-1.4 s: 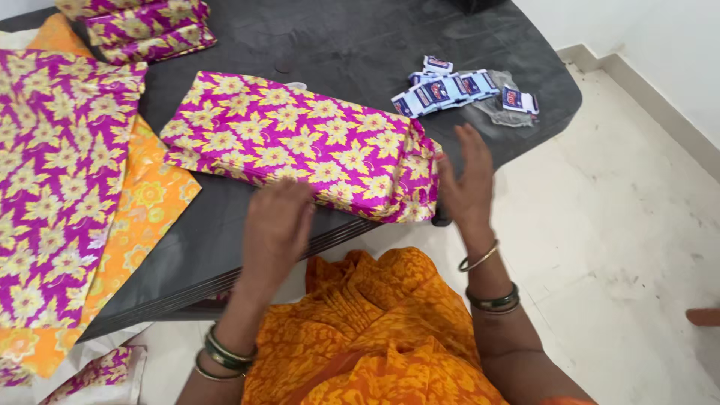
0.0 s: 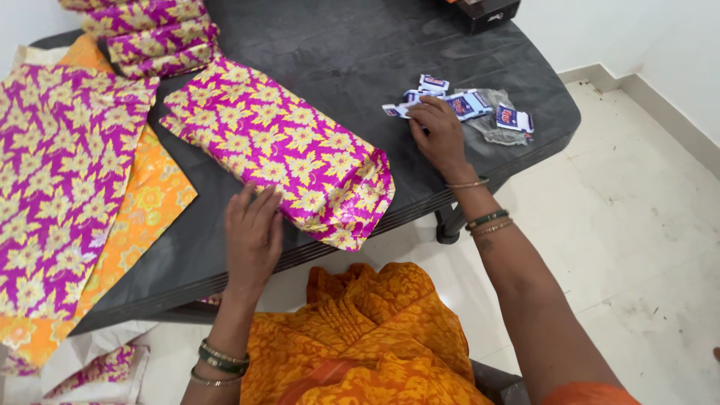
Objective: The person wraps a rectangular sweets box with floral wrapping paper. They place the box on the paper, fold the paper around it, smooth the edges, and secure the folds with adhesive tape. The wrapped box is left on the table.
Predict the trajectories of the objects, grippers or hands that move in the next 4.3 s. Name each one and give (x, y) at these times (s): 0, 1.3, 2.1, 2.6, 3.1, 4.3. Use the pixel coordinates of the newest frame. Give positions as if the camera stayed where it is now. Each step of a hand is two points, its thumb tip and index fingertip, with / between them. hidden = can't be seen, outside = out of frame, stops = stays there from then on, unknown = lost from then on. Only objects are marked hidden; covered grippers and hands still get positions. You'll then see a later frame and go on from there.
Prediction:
box wrapped in magenta floral paper: (281, 152) (245, 152) (244, 153) (250, 155) stops
strip of blue and white stickers: (444, 105) (374, 159) (372, 163) (390, 152) (471, 74) (429, 112)
right hand: (411, 120)/(409, 114) (329, 201)/(311, 184) (331, 204)/(311, 190) (400, 139)/(389, 127) (524, 7)/(521, 5) (334, 232)/(322, 200)

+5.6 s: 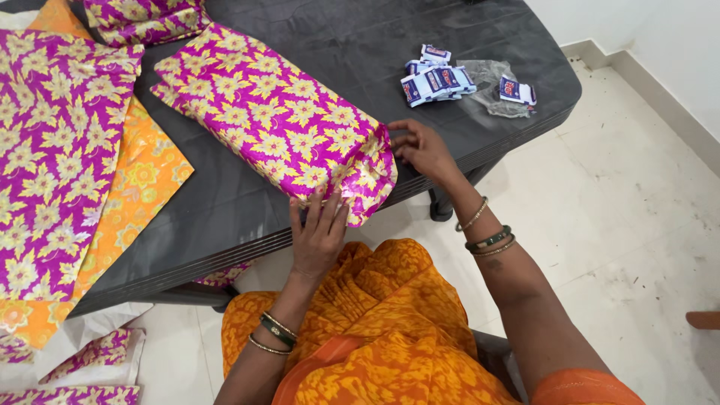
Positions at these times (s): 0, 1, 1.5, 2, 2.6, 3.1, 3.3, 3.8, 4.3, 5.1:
box wrapped in magenta floral paper: (276, 121) (277, 120) (266, 121) (260, 125) (260, 125) (264, 131) (264, 127) (248, 113) (258, 117) (283, 98)
left hand: (345, 215)/(344, 203) (312, 218)/(316, 201) (295, 215)/(292, 202) (294, 214)/(284, 198) (287, 201)/(280, 198) (279, 199)/(264, 183) (273, 192)/(255, 174) (299, 207)/(297, 182) (292, 230)/(297, 184) (433, 130)/(406, 91)
right hand: (404, 154)/(389, 127) (384, 179)/(375, 174) (367, 173)/(359, 163) (360, 175)/(354, 152) (347, 169)/(356, 170) (335, 166)/(341, 131) (337, 162)/(345, 127) (335, 164)/(335, 132) (314, 209)/(307, 175) (378, 146)/(389, 111)

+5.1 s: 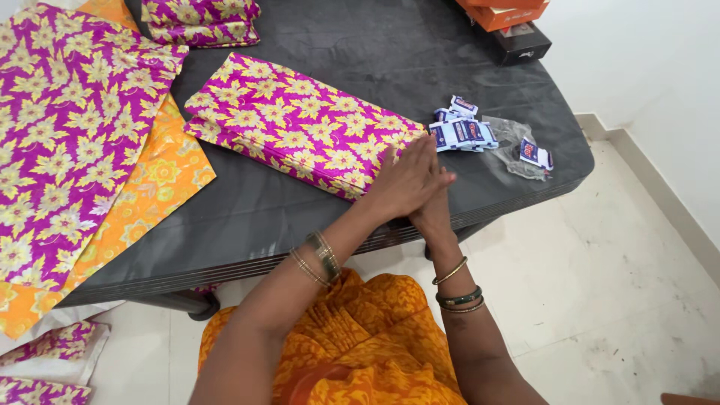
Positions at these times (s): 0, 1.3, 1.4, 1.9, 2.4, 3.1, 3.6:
box wrapped in magenta floral paper: (309, 126) (318, 135) (317, 137) (315, 134) (313, 139) (322, 127) (314, 140)
left hand: (452, 178)/(429, 136) (259, 91)/(216, 71) (304, 92)/(265, 63) (334, 101)/(312, 76) (237, 173)/(261, 133) (268, 161)/(262, 116) (317, 198)/(300, 169)
right hand: (395, 184)/(410, 152) (406, 179)/(407, 154) (406, 179)/(408, 154) (405, 179)/(406, 153) (393, 181)/(402, 159) (397, 156)/(402, 133) (396, 103)/(387, 90)

